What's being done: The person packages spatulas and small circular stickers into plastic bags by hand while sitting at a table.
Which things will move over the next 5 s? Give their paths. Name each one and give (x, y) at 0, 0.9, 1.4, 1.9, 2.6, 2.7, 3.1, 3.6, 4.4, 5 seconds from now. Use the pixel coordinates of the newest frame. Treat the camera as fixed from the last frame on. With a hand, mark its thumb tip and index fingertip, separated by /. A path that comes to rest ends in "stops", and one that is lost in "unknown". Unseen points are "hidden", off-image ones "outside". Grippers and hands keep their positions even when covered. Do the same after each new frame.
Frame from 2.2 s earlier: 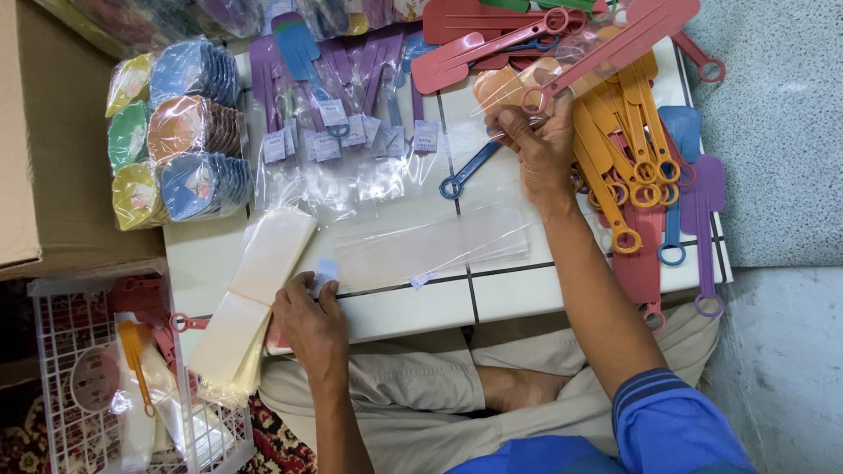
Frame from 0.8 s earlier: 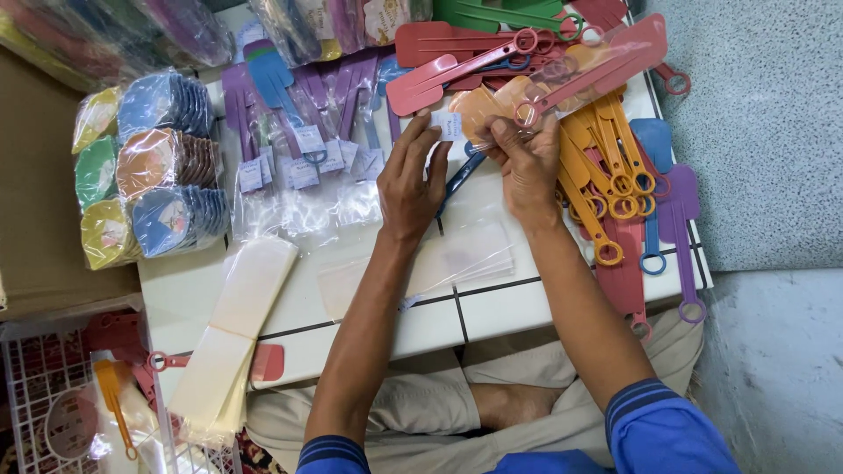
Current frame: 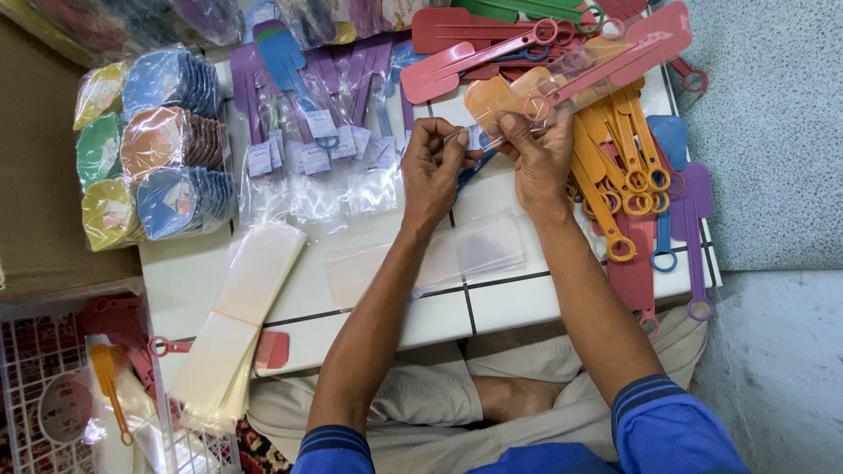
small pale blue paper label: (472, 137) (451, 138) (455, 137) (453, 138) (457, 137) (456, 135) (462, 131) (453, 125) (458, 128) (461, 132)

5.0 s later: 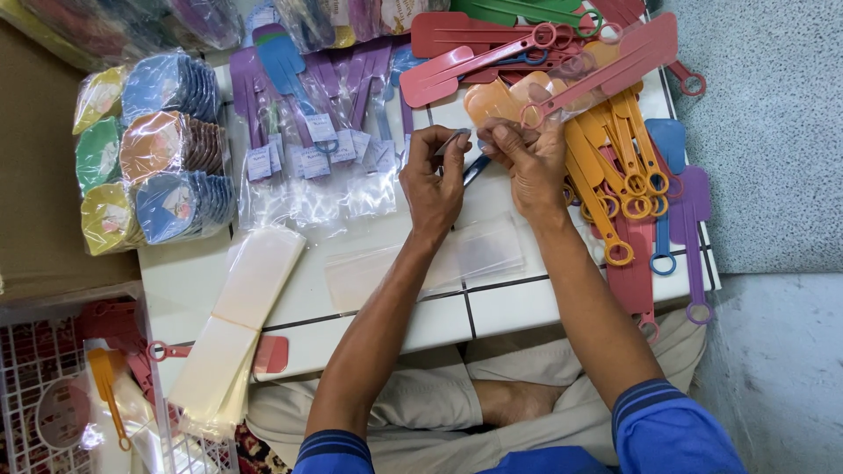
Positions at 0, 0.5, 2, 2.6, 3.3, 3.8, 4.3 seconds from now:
left hand: (461, 137)/(453, 136) (461, 136)/(449, 134) (466, 140)/(467, 135) (470, 144)/(471, 138) (461, 135)/(462, 130) (467, 137)/(466, 133) (474, 138)/(470, 135)

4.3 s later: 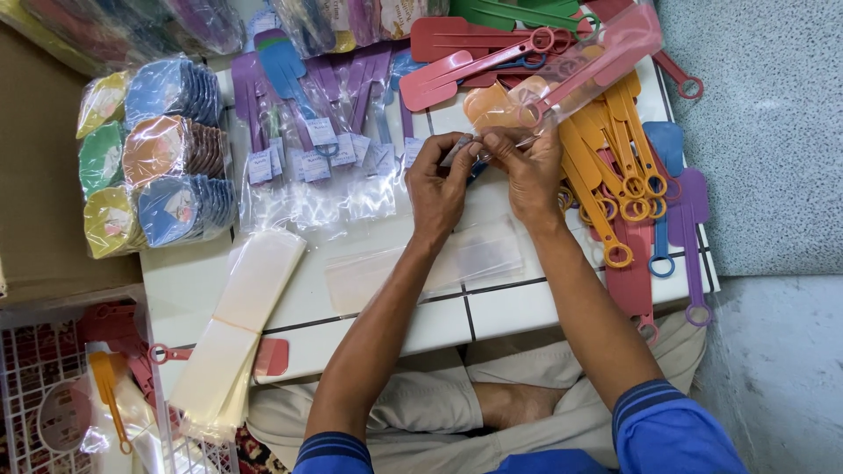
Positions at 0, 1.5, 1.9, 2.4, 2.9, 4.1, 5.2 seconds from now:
red spatula in clear plastic bag: (589, 71) (612, 77) (607, 82) (602, 83) (594, 81) (592, 77) (585, 74)
left hand: (473, 141)/(468, 138) (472, 140)/(464, 141) (467, 139)/(455, 141) (466, 141)/(450, 138) (472, 141)/(464, 139) stops

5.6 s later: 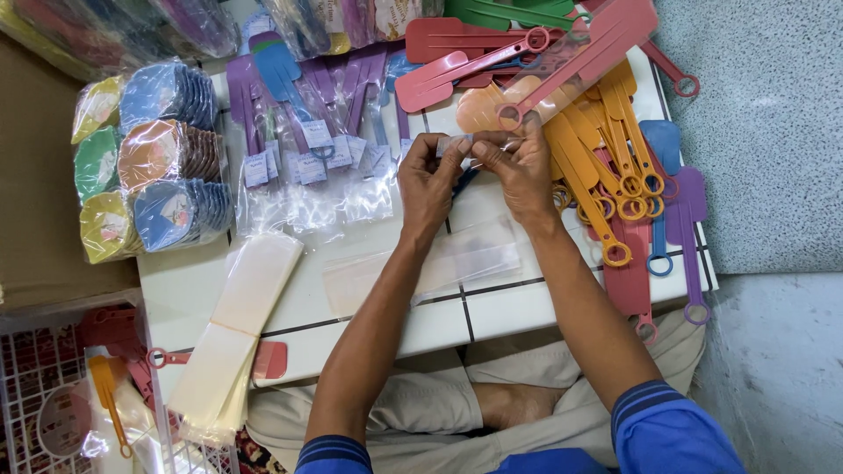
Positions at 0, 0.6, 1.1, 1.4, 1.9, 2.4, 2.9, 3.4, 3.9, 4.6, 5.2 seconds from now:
red spatula in clear plastic bag: (577, 66) (576, 64) (597, 74) (598, 75) (597, 77) (604, 79) (601, 77) (597, 75) (600, 79) (596, 77) (602, 83)
small pale blue paper label: (453, 145) (460, 148) (461, 147) (463, 148) (464, 149) (474, 147) (476, 146) (479, 140) (482, 140) (489, 144) (483, 138)
left hand: (464, 141)/(457, 143) (470, 145)/(458, 148) (475, 147)/(459, 151) (474, 149)/(455, 154) (475, 149)/(461, 154) (481, 153)/(473, 151) (468, 151)/(470, 151) (471, 147)/(466, 152) (464, 143)/(470, 150) (476, 151)/(472, 151) (472, 147)/(467, 156)
right hand: (475, 140)/(501, 115) (488, 133)/(497, 123) (497, 127)/(503, 108) (489, 133)/(499, 114) (487, 134)/(498, 118) (492, 131)/(504, 116) (523, 117)/(510, 110) (504, 123)/(507, 106) (506, 122)/(513, 113) (511, 122)/(512, 113) (502, 126)/(499, 115)

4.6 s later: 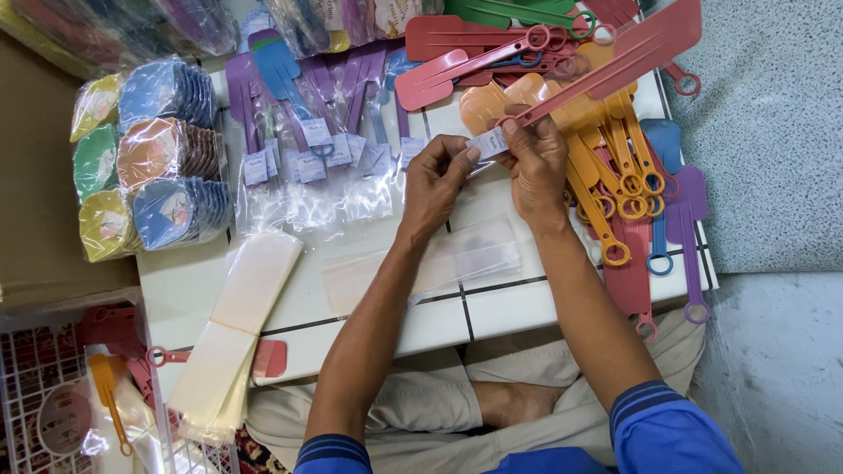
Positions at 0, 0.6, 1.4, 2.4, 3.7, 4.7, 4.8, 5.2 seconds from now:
red spatula in clear plastic bag: (595, 76) (602, 82) (609, 101) (590, 100) (583, 101) stops
small pale blue paper label: (489, 144) (483, 137) (493, 125) (479, 124) (489, 122) stops
left hand: (475, 150)/(472, 150) (472, 146)/(466, 155) (463, 142)/(452, 140) (455, 140)/(454, 128) (462, 144)/(461, 127) (465, 144)/(463, 127) stops

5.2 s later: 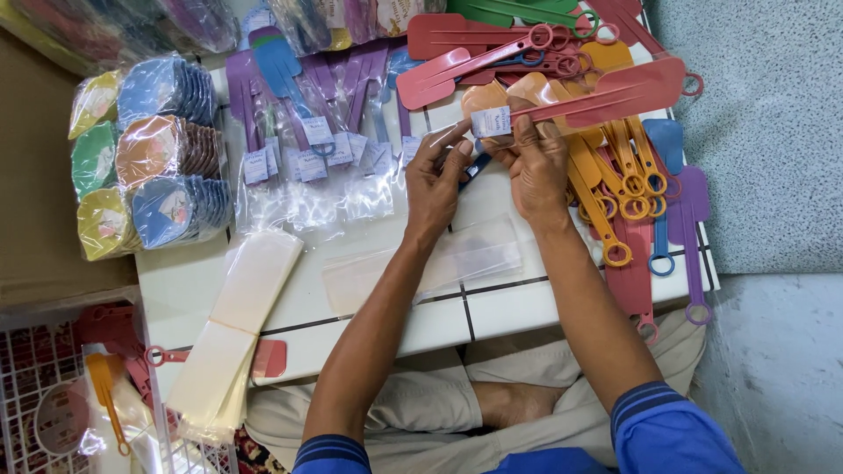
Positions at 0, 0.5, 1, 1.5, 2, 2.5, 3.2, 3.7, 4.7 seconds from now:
small pale blue paper label: (491, 121) (497, 123) (493, 124) (492, 132) (493, 129) (494, 133) (494, 132) (501, 130) (510, 126)
left hand: (468, 142)/(465, 119) (471, 143)/(469, 120) (470, 139)/(470, 129) (470, 143)/(470, 129) (465, 137)/(465, 130) (470, 139)/(470, 148) (470, 138)/(472, 149) (475, 145)/(478, 146) (482, 149)/(487, 140)
right hand: (521, 115)/(511, 102) (522, 114)/(512, 101) (518, 116)/(508, 100) (515, 114)/(506, 98) (502, 121)/(506, 99) stops

